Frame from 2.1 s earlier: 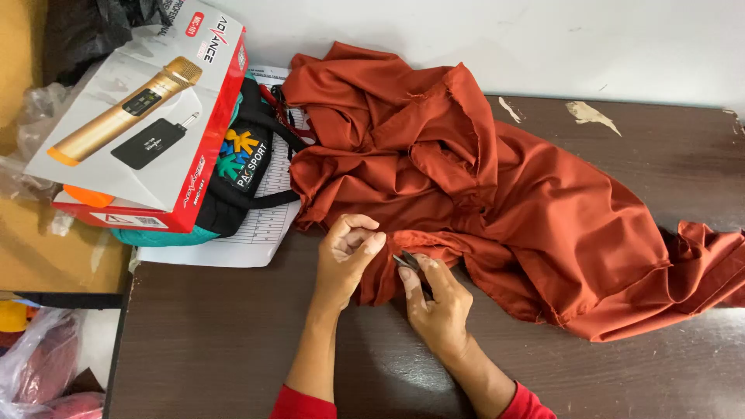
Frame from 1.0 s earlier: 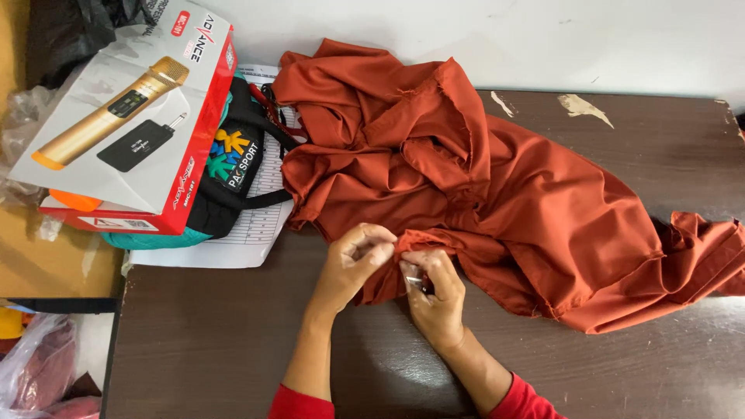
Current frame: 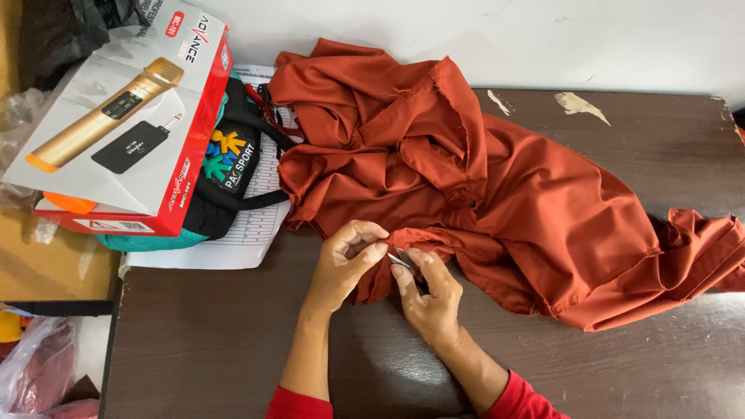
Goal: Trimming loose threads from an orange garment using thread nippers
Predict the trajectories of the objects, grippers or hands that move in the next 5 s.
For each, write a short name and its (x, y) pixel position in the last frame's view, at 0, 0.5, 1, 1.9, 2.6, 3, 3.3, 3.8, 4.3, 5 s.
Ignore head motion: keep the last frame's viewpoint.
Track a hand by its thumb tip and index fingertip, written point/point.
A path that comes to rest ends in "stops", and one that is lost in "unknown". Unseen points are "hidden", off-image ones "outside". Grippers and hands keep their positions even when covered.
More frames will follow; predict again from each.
metal thread nippers: (405, 264) (497, 266) (524, 279) (451, 277) (427, 323) (456, 279) (446, 282) (443, 283) (447, 286) (496, 312)
left hand: (386, 245)/(386, 230) (366, 234)/(375, 226) (394, 249)/(396, 240) (420, 271)/(418, 258) (415, 258)/(417, 257) (415, 259)/(419, 260) (417, 261)/(420, 260) (423, 264)/(424, 264) (425, 268)/(426, 267) (359, 268)/(365, 266)
right hand: (393, 264)/(404, 253) (479, 253)/(492, 244) (501, 261)/(504, 258) (433, 270)/(438, 255) (430, 326)/(411, 312) (440, 287)/(453, 268) (430, 288)/(443, 273) (430, 288)/(440, 273) (424, 292)/(440, 274) (483, 304)/(481, 296)

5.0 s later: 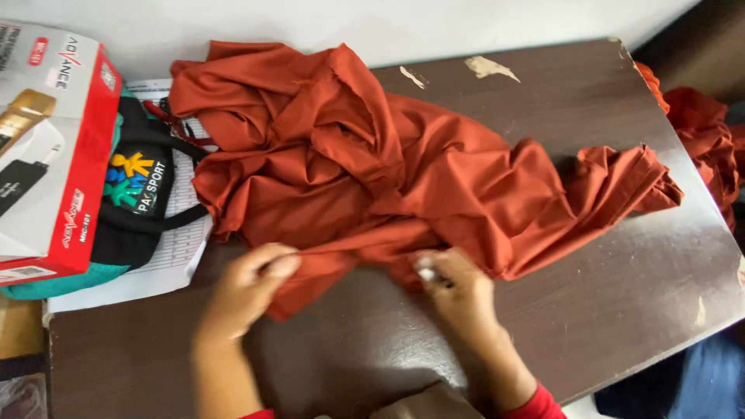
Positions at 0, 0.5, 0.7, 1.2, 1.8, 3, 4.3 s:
orange garment: (384, 177) (380, 193) (378, 190) (393, 164) (399, 157) (404, 153) (408, 157)
metal thread nippers: (433, 275) (472, 273) (593, 144) (468, 171) (457, 226) (391, 293) (432, 277)
left hand: (293, 261)/(301, 258) (383, 294)/(376, 262) (385, 289)/(380, 257) (366, 263)/(363, 224) (396, 290)/(390, 274) (361, 264)/(365, 267) (419, 255)/(419, 253)
right hand: (421, 270)/(417, 264) (458, 269)/(461, 271) (572, 148)/(593, 137) (468, 181)/(467, 158) (450, 219)/(437, 220) (389, 272)/(376, 299) (422, 277)/(433, 246)

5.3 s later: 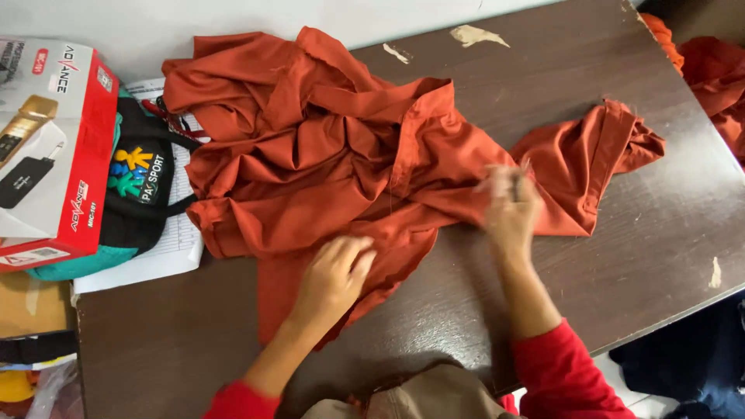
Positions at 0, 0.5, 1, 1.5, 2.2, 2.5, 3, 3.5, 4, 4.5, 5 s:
metal thread nippers: (516, 186) (465, 164) (440, 309) (434, 217) (421, 240) (420, 239) (418, 236) (427, 231) (412, 301) (404, 304) (430, 296)
left hand: (377, 259)/(373, 240) (376, 203)/(375, 201) (349, 228)/(352, 196) (410, 249)/(408, 222) (397, 229)/(397, 227) (397, 232)/(398, 229) (398, 231)/(398, 228) (389, 288)/(396, 279) (391, 289)/(389, 286) (388, 288)/(387, 285) (333, 345)/(334, 328)
right hand: (496, 169)/(487, 171) (450, 155)/(439, 164) (434, 320)/(427, 309) (427, 219)/(422, 219) (420, 248)/(414, 230) (421, 246)/(416, 236) (420, 243)/(415, 235) (421, 239)/(420, 216) (408, 305)/(401, 284) (410, 315)/(404, 307) (422, 307)/(417, 277)

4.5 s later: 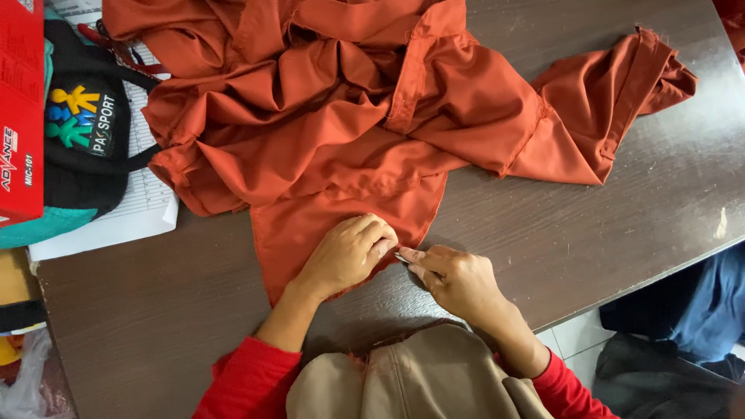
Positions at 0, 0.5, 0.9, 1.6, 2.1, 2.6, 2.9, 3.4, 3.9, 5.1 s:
orange garment: (372, 107) (372, 119) (365, 122) (351, 121) (363, 135) (350, 130) (349, 120) (337, 120) (338, 114) (334, 114)
metal thread nippers: (409, 260) (437, 251) (425, 228) (418, 211) (415, 248) (424, 232) (443, 170) (300, 257) (311, 211) (306, 233)
left hand: (392, 244)/(390, 240) (335, 307)/(335, 288) (289, 278)/(294, 267) (270, 271)/(272, 246) (244, 288)/(242, 277) (242, 270)/(252, 271) (272, 221)/(283, 223) (264, 216)/(275, 214) (270, 221)/(274, 210) (278, 229)/(281, 229)
right hand: (415, 271)/(408, 263) (427, 263)/(423, 231) (406, 232)/(404, 226) (397, 216)/(395, 211) (394, 254)/(389, 247) (401, 236)/(399, 229) (428, 165)/(435, 162) (285, 263)/(284, 251) (287, 217)/(288, 214) (283, 239)/(280, 229)

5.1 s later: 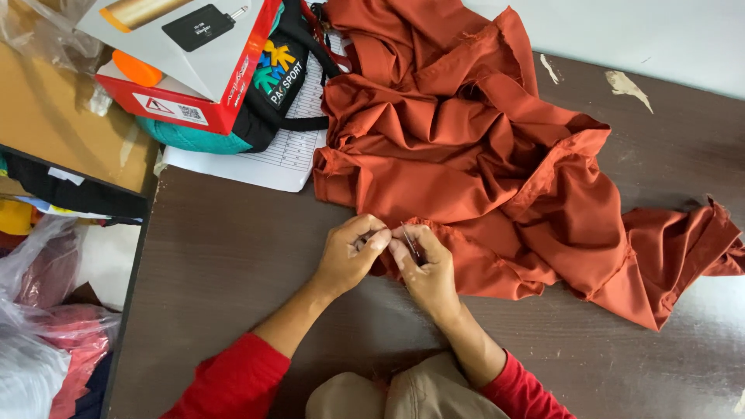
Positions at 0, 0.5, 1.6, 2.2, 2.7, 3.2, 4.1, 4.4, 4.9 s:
metal thread nippers: (412, 247) (404, 291) (414, 253) (412, 258) (405, 261) (386, 316) (426, 256) (419, 305) (422, 267)
left hand: (390, 232)/(390, 233) (384, 229)/(386, 236) (386, 226)/(389, 240) (386, 228)/(386, 240) (389, 232)/(389, 242) (385, 230)/(372, 252) (402, 262)/(405, 251) stops
right hand: (389, 243)/(392, 233) (377, 299)/(378, 293) (401, 254)/(411, 244) (398, 258)/(406, 251) (394, 262)/(401, 254) (374, 312)/(387, 323) (396, 250)/(396, 247) (392, 313)/(401, 317) (408, 278)/(421, 262)

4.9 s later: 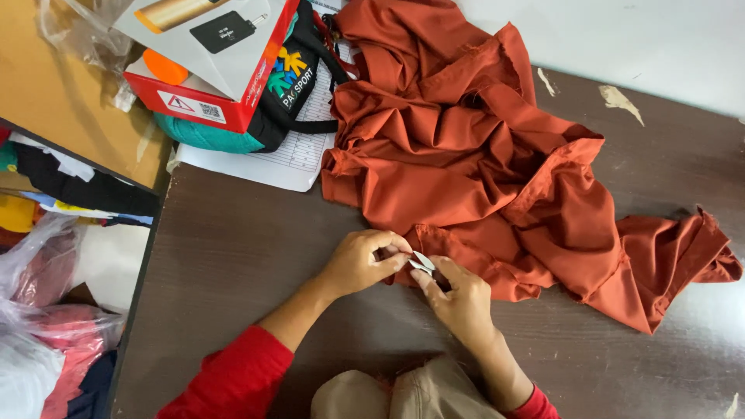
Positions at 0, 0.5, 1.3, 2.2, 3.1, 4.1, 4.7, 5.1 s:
orange garment: (489, 169) (490, 170) (490, 171) (491, 170) (465, 197) (483, 191) (477, 188) (475, 185)
metal thread nippers: (426, 267) (423, 268) (420, 343) (442, 271) (586, 344) (547, 296) (443, 296) (520, 320)
left hand: (406, 260)/(410, 249) (405, 264)/(410, 256) (388, 224)/(387, 224) (389, 227)/(387, 220) (267, 226)/(258, 219) (386, 276)/(382, 247) (373, 262)/(373, 251) (356, 247)/(350, 249)
right hand: (412, 277)/(425, 262) (414, 273)/(423, 264) (395, 355)/(385, 349) (414, 265)/(409, 264) (568, 334)/(578, 317) (524, 278)/(524, 271) (440, 300)/(442, 294) (506, 316)/(517, 324)

